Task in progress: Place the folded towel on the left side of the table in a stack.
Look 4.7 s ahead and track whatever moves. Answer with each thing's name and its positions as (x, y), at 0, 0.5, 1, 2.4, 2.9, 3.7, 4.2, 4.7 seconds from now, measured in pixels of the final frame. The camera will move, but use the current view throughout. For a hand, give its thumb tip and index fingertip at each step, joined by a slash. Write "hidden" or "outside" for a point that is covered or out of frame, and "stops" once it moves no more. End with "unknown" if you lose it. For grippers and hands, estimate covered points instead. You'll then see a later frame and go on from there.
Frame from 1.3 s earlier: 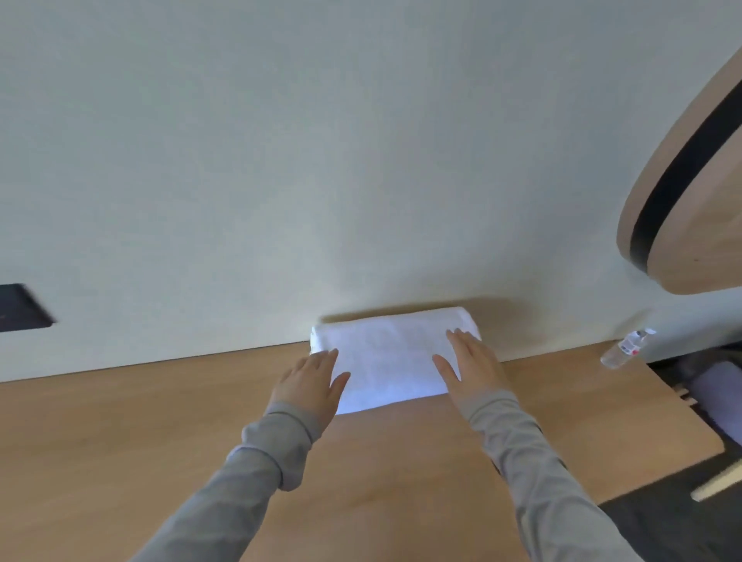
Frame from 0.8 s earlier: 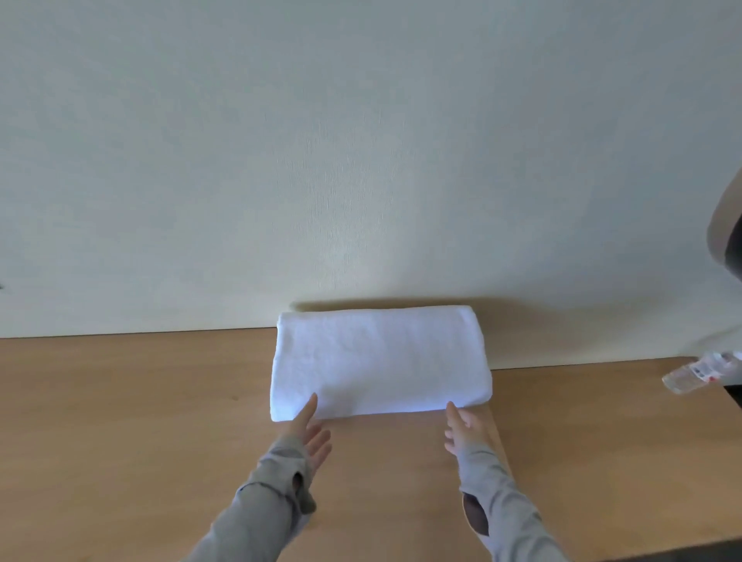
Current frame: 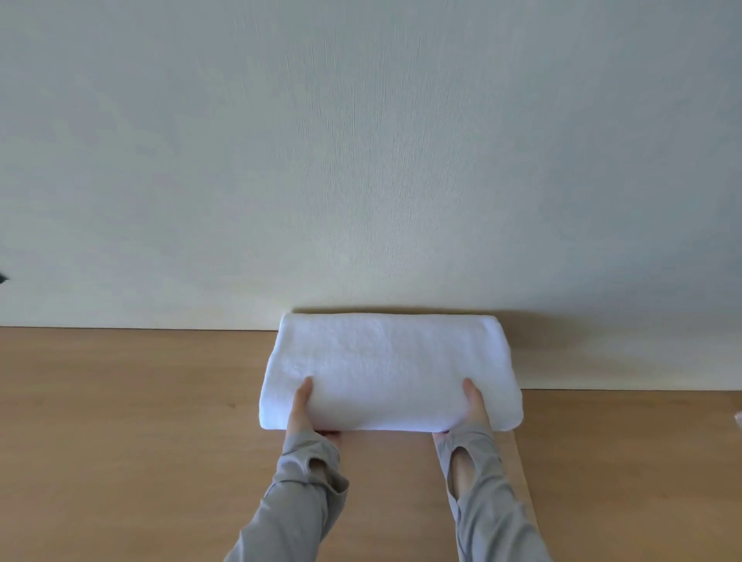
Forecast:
folded white towel: (391, 372) (358, 357) outside outside outside outside outside outside
left hand: (317, 373)/(317, 392) (257, 365)/(268, 395) outside unknown

